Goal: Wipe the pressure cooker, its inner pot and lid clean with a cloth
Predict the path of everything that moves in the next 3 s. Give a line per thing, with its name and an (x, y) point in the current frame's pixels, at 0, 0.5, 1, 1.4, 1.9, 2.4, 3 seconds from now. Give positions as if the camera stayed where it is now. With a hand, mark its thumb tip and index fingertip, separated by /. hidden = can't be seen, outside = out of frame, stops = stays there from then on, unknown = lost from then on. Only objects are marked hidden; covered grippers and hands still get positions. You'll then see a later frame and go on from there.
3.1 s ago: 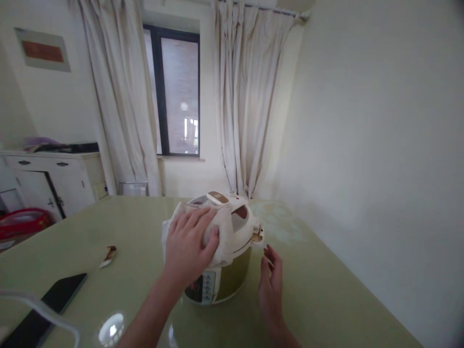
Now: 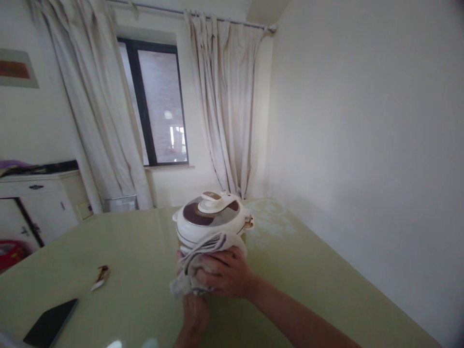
light grey patterned cloth: (206, 260) (224, 260) (184, 218) (189, 220) (190, 228) (208, 249) (208, 252)
right hand: (204, 284)/(199, 269) (220, 275)/(220, 260) (173, 226)/(176, 218) (179, 228)/(178, 215) (164, 240)/(166, 240) (207, 262)/(200, 247) (200, 262)/(194, 253)

